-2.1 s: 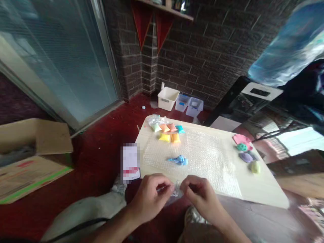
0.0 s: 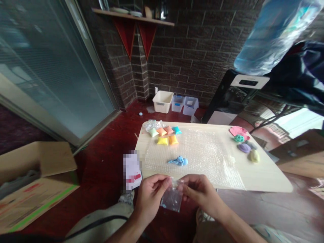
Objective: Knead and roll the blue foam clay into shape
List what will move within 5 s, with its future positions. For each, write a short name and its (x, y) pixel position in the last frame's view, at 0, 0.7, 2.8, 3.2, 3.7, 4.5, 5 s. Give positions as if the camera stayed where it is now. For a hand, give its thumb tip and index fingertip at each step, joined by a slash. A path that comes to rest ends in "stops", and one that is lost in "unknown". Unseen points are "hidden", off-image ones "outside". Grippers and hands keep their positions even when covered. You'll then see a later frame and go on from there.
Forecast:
blue foam clay: (179, 161) (179, 161) (194, 151) (187, 150) (187, 153) (187, 159) (171, 165)
small clear plastic bag: (172, 197) (169, 144) hidden hidden hidden hidden hidden
left hand: (171, 179)/(172, 183) (174, 186)/(180, 184) (172, 136)/(173, 138) (181, 143)/(186, 146) (189, 96)/(197, 98) (171, 155)/(179, 160) (165, 154)/(171, 159)
right hand: (178, 189)/(177, 190) (173, 143)/(175, 151) (196, 146)/(191, 147) (190, 148)/(187, 146) unknown

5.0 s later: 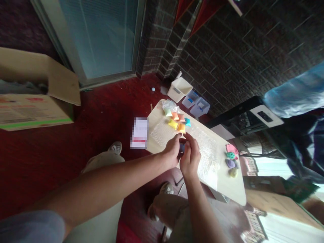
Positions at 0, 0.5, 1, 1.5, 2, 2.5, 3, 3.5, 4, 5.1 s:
blue foam clay: (182, 146) (186, 143) (188, 140) (195, 144) (193, 137) (194, 139) (192, 132) stops
left hand: (182, 135)/(187, 141) (189, 137)/(190, 137) (193, 130)/(191, 137) (187, 129)/(200, 138) (194, 136)/(192, 139) (197, 142)/(196, 139) (195, 136)/(192, 133) (192, 136)/(190, 132) stops
right hand: (188, 145)/(184, 135) (193, 146)/(192, 132) (201, 137)/(197, 131) (192, 136)/(187, 140) (202, 133)/(191, 130) (201, 134)/(191, 131) (196, 136)/(197, 132) (193, 138)/(194, 134) (195, 138)/(194, 136) (190, 138)/(193, 131)

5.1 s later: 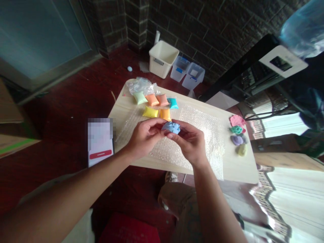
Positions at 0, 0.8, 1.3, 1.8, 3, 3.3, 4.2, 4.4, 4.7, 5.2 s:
blue foam clay: (172, 128) (169, 131) (167, 133) (172, 129) (170, 138) (178, 132) (163, 138) stops
left hand: (173, 135)/(170, 126) (174, 134)/(172, 123) (172, 131)/(171, 126) (174, 132)/(174, 124) (173, 139)/(173, 128) (164, 123)/(164, 128) (179, 148)/(174, 140) (179, 151)/(175, 144) (177, 146)/(169, 151) (171, 145)/(168, 150)
right hand: (168, 137)/(172, 122) (166, 137)/(169, 125) (163, 142)/(169, 120) (170, 137)/(175, 125) (161, 146)/(166, 120) (166, 131)/(169, 131) (165, 137)/(163, 130) (166, 137)/(164, 133) (165, 138)/(163, 133) (162, 138)/(162, 137)

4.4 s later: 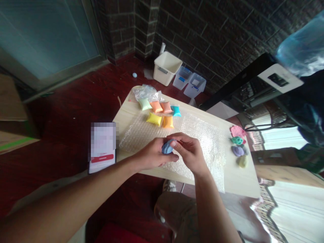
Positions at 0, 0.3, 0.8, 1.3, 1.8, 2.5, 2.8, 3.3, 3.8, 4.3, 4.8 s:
blue foam clay: (168, 146) (168, 146) (168, 145) (168, 146) (169, 147) (171, 149) (173, 147) (172, 147) (171, 147) (174, 145) (178, 142)
left hand: (182, 160)/(178, 152) (180, 154)/(172, 158) (174, 152)/(171, 157) (178, 155)/(173, 156) (176, 155)/(173, 154) (173, 156)/(173, 144) (171, 158)/(172, 146) (170, 152)/(167, 154) (169, 154)/(169, 149) (172, 151)/(169, 151) (175, 146)/(174, 145)
right hand: (170, 144)/(168, 140) (169, 146)/(167, 141) (167, 145)/(166, 144) (168, 143)/(167, 144) (165, 144)/(166, 147) (169, 139)/(170, 152) (162, 147)/(164, 147) (162, 147)/(163, 140) (168, 139)/(169, 147) (174, 135)/(175, 145) (182, 131)/(180, 143)

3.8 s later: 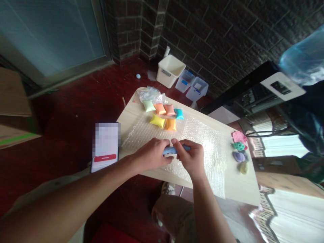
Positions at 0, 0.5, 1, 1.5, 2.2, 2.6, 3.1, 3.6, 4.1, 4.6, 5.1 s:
blue foam clay: (174, 150) (177, 148) (181, 145) (176, 141) (173, 148) (175, 143) (171, 144) stops
left hand: (171, 157)/(171, 151) (175, 154)/(171, 154) (177, 148)/(177, 147) (176, 140)/(172, 147) (176, 142)/(176, 140) (181, 146)/(181, 143) (177, 149)/(176, 148) (177, 146)/(176, 148) (178, 147)/(179, 142) (176, 149)/(176, 143) (177, 149)/(176, 142)
right hand: (171, 141)/(171, 149) (178, 138)/(177, 147) (185, 134)/(183, 146) (173, 146)/(173, 131) (169, 148)/(172, 145) (180, 140)/(179, 134) (180, 142)/(177, 142) (175, 148)/(174, 140) (177, 147)/(176, 139) (177, 148)/(176, 141) (177, 148)/(176, 143)

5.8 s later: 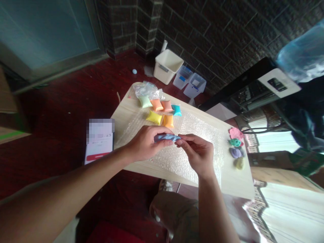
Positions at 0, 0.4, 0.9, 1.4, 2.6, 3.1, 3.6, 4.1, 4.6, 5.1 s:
blue foam clay: (168, 138) (168, 138) (167, 139) (167, 137) (167, 139) (166, 138) (172, 141) (171, 141) (170, 144) (171, 142)
left hand: (174, 142)/(175, 139) (175, 141)/(175, 140) (174, 144)/(175, 138) (174, 137)/(173, 140) (173, 139)/(169, 146) (174, 142)/(174, 140) (174, 137)/(166, 148) (176, 144)/(174, 143) (176, 148)/(175, 146) (172, 147)/(170, 149)
right hand: (177, 142)/(178, 137) (177, 142)/(177, 139) (176, 141)/(174, 138) (174, 145)/(173, 137) (175, 144)/(169, 138) (176, 141)/(173, 139) (174, 146)/(172, 139) (174, 146)/(171, 140) (173, 150)/(171, 140) (172, 150)/(170, 138)

